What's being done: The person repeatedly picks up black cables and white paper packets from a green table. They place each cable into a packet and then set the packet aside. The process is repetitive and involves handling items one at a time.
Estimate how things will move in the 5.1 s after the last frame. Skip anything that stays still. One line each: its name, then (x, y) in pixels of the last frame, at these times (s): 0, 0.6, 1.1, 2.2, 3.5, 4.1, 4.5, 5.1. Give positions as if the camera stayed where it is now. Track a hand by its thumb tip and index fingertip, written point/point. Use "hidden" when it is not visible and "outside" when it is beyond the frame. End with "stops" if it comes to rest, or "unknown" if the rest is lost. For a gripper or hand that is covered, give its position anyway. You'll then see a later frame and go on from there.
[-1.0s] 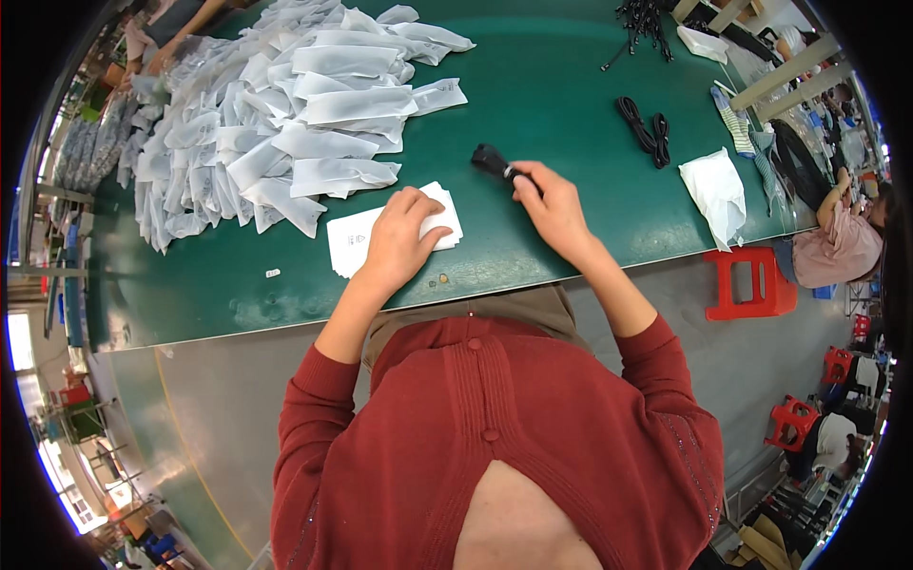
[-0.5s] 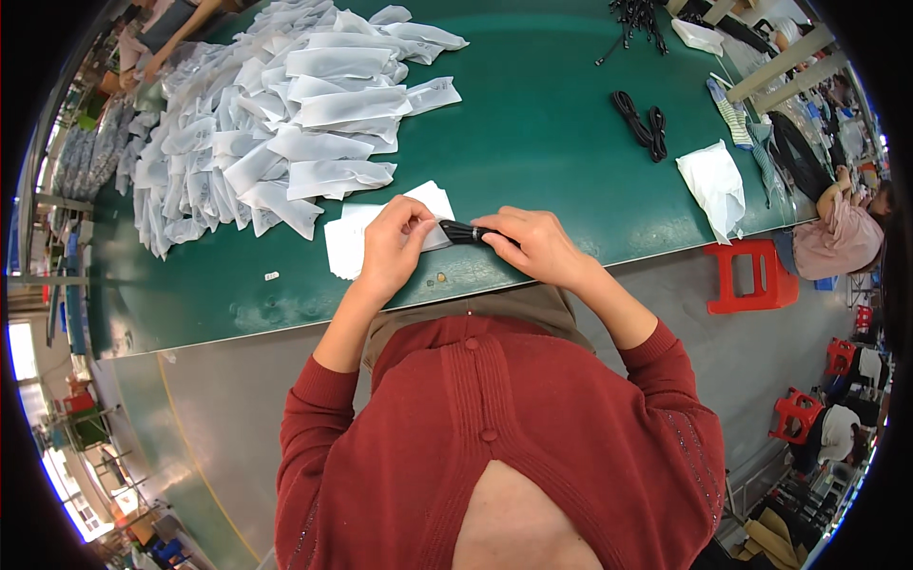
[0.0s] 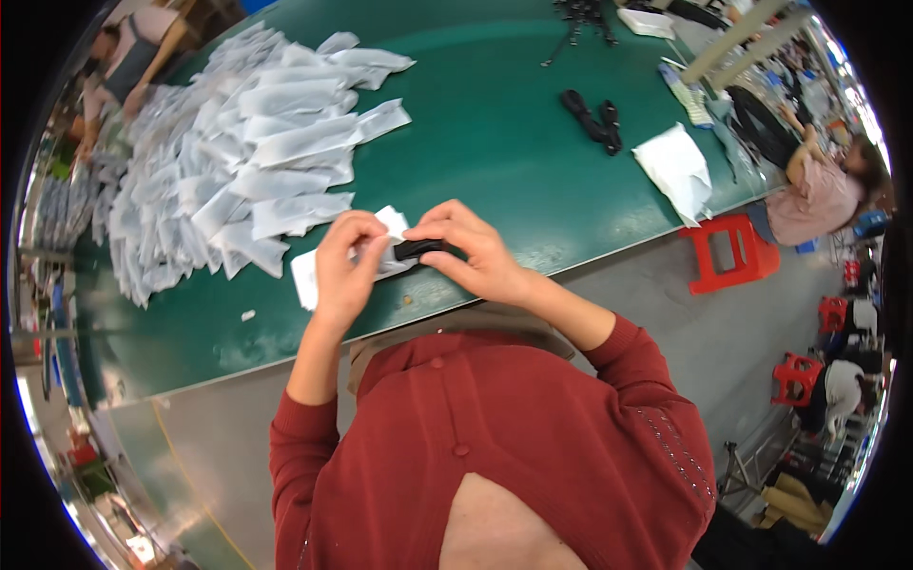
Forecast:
coiled black cable: (611, 127) (611, 127) (564, 136) (434, 257) hidden hidden hidden hidden
coiled black cable: (583, 115) (583, 115) (583, 115) (583, 115) (563, 154) (462, 202) (434, 241) (414, 270)
white paper packet: (364, 256) (361, 199) (292, 134) (292, 134) hidden hidden hidden hidden
white paper packet: hidden (347, 267) (347, 267) (354, 252) (251, 150) (254, 166) stops
left hand: (384, 239)/(379, 235) (307, 171)/(315, 163) (398, 251)/(391, 234) (396, 265)/(394, 261) (216, 117)/(222, 113) (401, 246)/(393, 234) (390, 242)/(385, 239) (391, 249)/(386, 246)
right hand: (427, 258)/(414, 237) (478, 155)/(479, 135) (550, 148)/(560, 134) (448, 235)/(435, 251) (565, 165)/(574, 146) (482, 204)/(473, 192) (451, 243)/(443, 227) (434, 249)/(435, 250)

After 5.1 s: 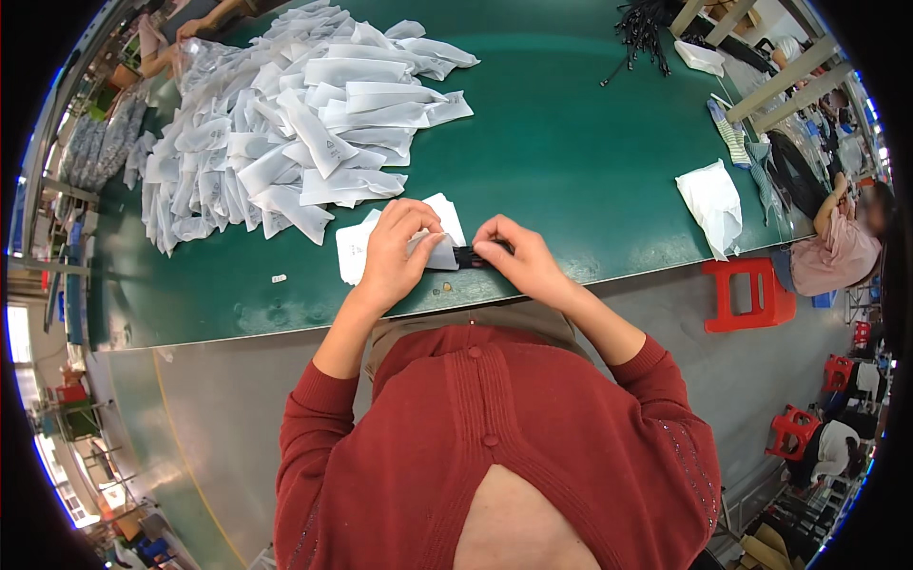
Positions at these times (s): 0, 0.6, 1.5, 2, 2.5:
white paper packet: (407, 245) (347, 136) hidden hidden hidden
pile of filled white packets: (280, 125) (280, 125) (245, 123) stops
left hand: (438, 235)/(434, 231) (309, 115)/(314, 102) (366, 177)/(358, 146) (310, 195)/(303, 163) (284, 191)/(282, 165)
right hand: (479, 242)/(479, 244) (494, 202)/(495, 171) (387, 132)/(390, 77) (327, 151)/(333, 94) (346, 153)/(339, 108)

